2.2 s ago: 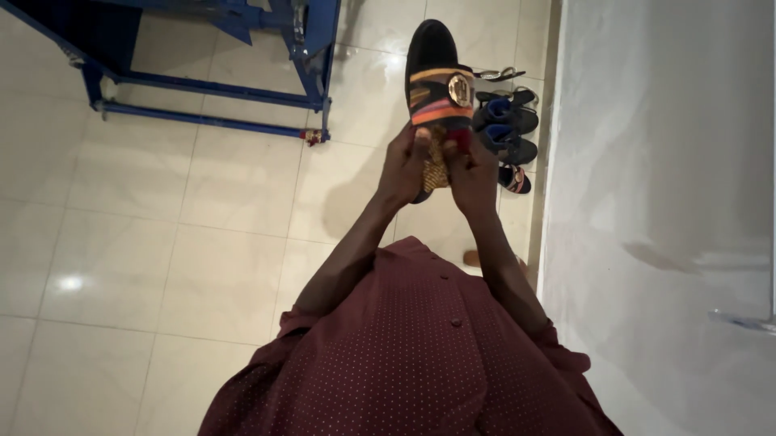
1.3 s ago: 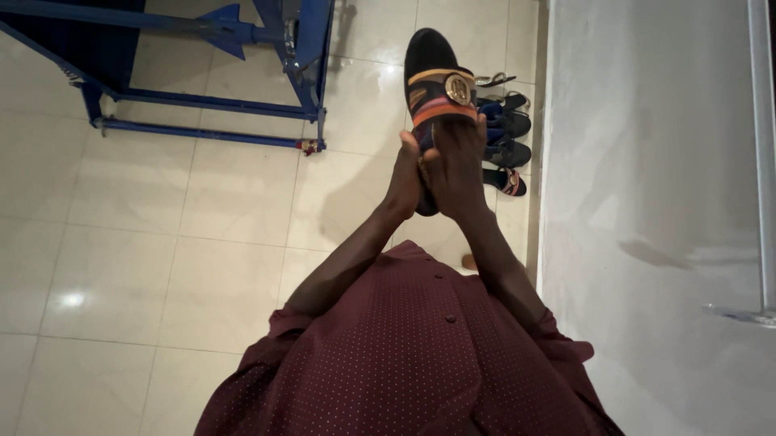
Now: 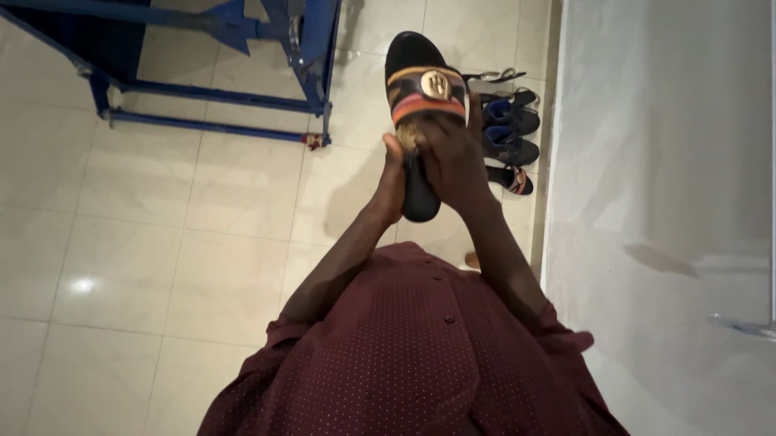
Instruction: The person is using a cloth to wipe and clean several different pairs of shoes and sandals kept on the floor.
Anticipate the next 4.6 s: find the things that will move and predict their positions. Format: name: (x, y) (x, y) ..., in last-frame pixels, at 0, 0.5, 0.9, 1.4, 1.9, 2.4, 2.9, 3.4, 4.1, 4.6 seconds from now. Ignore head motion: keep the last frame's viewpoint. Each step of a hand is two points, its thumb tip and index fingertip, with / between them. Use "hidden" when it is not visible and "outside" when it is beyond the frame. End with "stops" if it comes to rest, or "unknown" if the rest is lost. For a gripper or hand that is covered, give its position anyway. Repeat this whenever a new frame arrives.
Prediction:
black slide sandal with striped strap and gold emblem: (424, 115) (418, 118) (417, 121) (419, 119) (410, 122) (427, 128) (418, 125) (378, 134) (392, 144) (394, 146)
patterned cloth: (415, 136) (415, 136) (406, 146) (418, 137) (405, 82) (431, 95) (422, 93) (371, 111) (390, 125) (389, 126)
left hand: (381, 138)/(432, 128) (385, 142)/(427, 132) (390, 147)/(427, 138) (392, 161)/(427, 133) (411, 153)/(418, 141) (417, 147)/(422, 132) (401, 154)/(391, 113) (351, 114)/(358, 114) (372, 144)/(359, 101) (359, 134)/(359, 127)
right hand: (421, 145)/(414, 122) (413, 145)/(413, 122) (407, 155)/(400, 134) (412, 180)/(425, 138) (428, 178)/(421, 155) (441, 139)/(446, 114) (445, 135)/(441, 112) (405, 146)/(403, 108) (410, 117)/(407, 109) (407, 118)/(404, 110)

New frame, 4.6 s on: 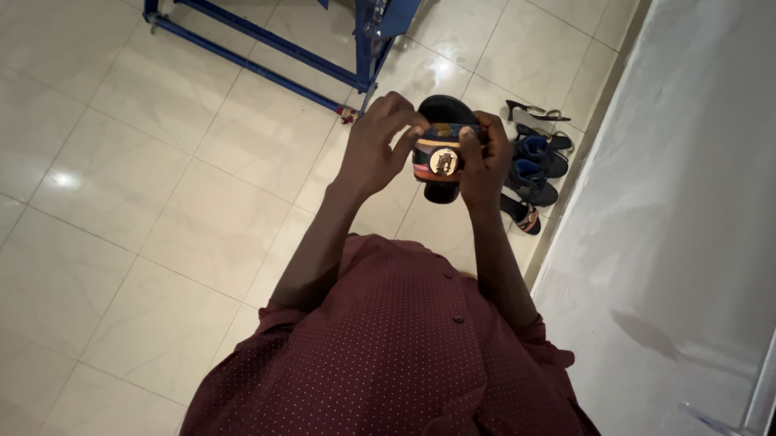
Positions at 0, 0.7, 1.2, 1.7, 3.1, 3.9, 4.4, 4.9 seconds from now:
black slide sandal with striped strap and gold emblem: (444, 151) (436, 157) (406, 142) (420, 131) (386, 130) (378, 127) (422, 128) (425, 119)
patterned cloth: (449, 131) (440, 134) (407, 109) (418, 96) (374, 92) (383, 145) (412, 136) (417, 132)
left hand: (420, 128)/(422, 122) (425, 130)/(430, 121) (379, 103)/(380, 90) (408, 157)/(397, 122) (382, 154)/(393, 154) (372, 139)/(385, 133) (411, 130)/(431, 132) (391, 109)/(441, 119)
right hand: (467, 129)/(466, 120) (467, 124)/(458, 118) (412, 175)/(438, 103) (429, 153)/(447, 104) (424, 138)/(410, 139) (415, 140)/(405, 113) (411, 157)/(416, 128) (408, 154)/(421, 117)

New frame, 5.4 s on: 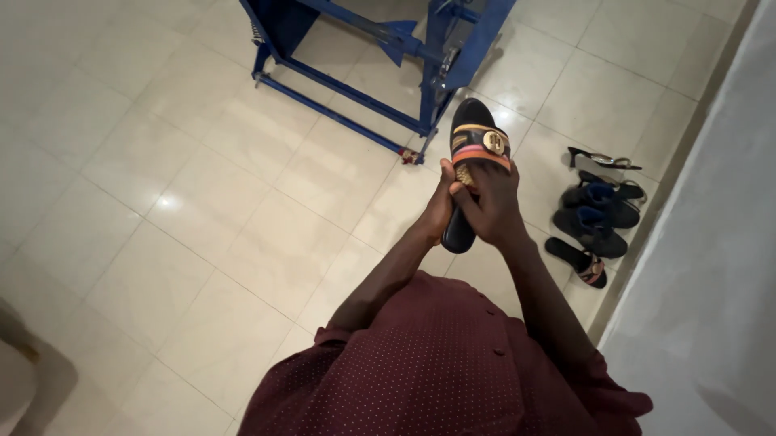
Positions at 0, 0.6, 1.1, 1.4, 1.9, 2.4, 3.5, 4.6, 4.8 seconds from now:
black slide sandal with striped strap and gold emblem: (474, 160) (406, 125) (453, 171) (452, 171) (433, 255) (502, 306) (548, 329) stops
black slide sandal with striped strap and gold emblem: (576, 262) (576, 262) (576, 262) (576, 262) hidden hidden hidden (549, 259) (546, 262)
patterned cloth: (468, 176) (447, 195) (541, 196) (464, 216) (452, 285) (478, 326) (528, 356) (563, 280) (556, 280)
left hand: (438, 160)/(487, 162) (370, 128)/(420, 111) (417, 156)/(471, 147) (421, 181)/(464, 172) (422, 253)/(426, 263) (485, 306)/(485, 299) (531, 330)/(539, 307) (494, 282)/(486, 245) (494, 281)/(488, 246)
right hand: (452, 188)/(459, 163) (454, 221)/(445, 207) (594, 214)/(556, 189) (484, 249)/(469, 211) (451, 286)/(457, 279) (476, 321)/(482, 319) (527, 356)/(536, 360) (571, 272)/(575, 277) (555, 275)/(565, 279)

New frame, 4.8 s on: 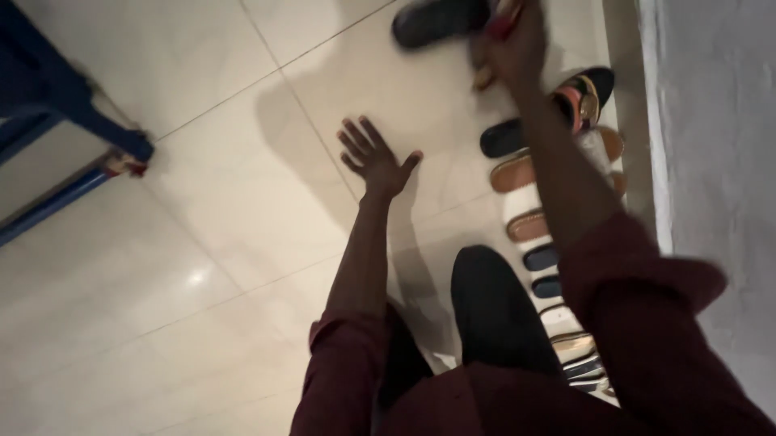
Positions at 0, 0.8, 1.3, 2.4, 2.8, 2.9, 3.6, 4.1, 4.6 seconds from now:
black slide sandal with striped strap and gold emblem: (455, 18) outside outside outside outside outside (407, 311) (509, 129) (523, 81)
patterned cloth: (493, 42) (400, 389) outside outside outside outside (485, 215) (495, 168) (518, 113)
left hand: (418, 156)/(358, 124) outside/(349, 409) outside outside outside outside (398, 347)/(412, 326) (478, 184)/(470, 147) (456, 152)/(429, 117)
right hand: (485, 36)/(503, 23) (401, 383)/(406, 371) outside outside outside outside (484, 222)/(493, 205) (507, 152)/(495, 158) (538, 91)/(525, 103)

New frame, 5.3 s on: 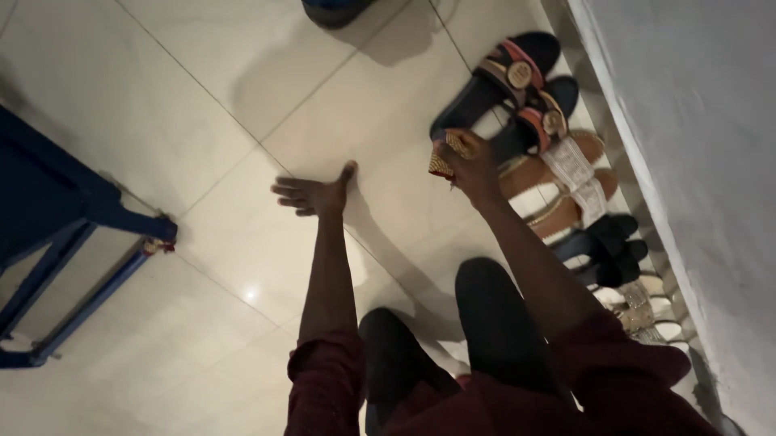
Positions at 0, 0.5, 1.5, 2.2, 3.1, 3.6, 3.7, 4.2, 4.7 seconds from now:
patterned cloth: (450, 155) (363, 20) (460, 106) (460, 109) (480, 114) (446, 98) (451, 99) (448, 104) (440, 100)
black heeled sandal with rhinestone straps: hidden hidden hidden hidden hidden hidden outside (257, 135) (197, 109)
black heeled sandal with rhinestone straps: hidden hidden hidden hidden hidden hidden outside (287, 149) (301, 180)
pair of dark sneakers with blue lining: (337, 10) (337, 10) (337, 10) (337, 10) (337, 10) (337, 10) (337, 10) (337, 10) outside
left hand: (351, 164)/(276, 182) (359, 167)/(285, 183) (359, 166)/(284, 182) (351, 161)/(284, 116) outside unknown
right hand: (435, 145)/(438, 137) (356, 20)/outside (457, 69)/(453, 92) (454, 82)/(453, 81) (481, 87)/(475, 110) (451, 63)/(447, 87) (453, 66)/(450, 83) (448, 74)/(446, 93) (446, 78)/(439, 97)

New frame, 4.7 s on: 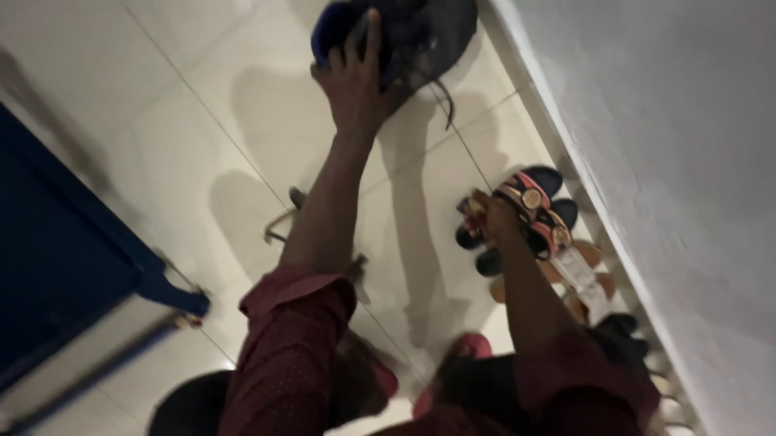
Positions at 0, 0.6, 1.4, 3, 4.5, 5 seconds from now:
patterned cloth: (474, 212) (474, 218) (492, 199) (107, 428) outside hidden
black heeled sandal with rhinestone straps: (289, 218) (289, 218) (300, 237) outside outside outside
pair of dark sneakers with blue lining: (398, 42) (393, 21) hidden hidden hidden hidden
left hand: (408, 85)/(371, 19) (365, 35)/outside (338, 245)/(311, 232) outside outside outside
right hand: (481, 196)/(473, 209) (475, 195)/(471, 209) (493, 179)/(484, 184) outside outside unknown

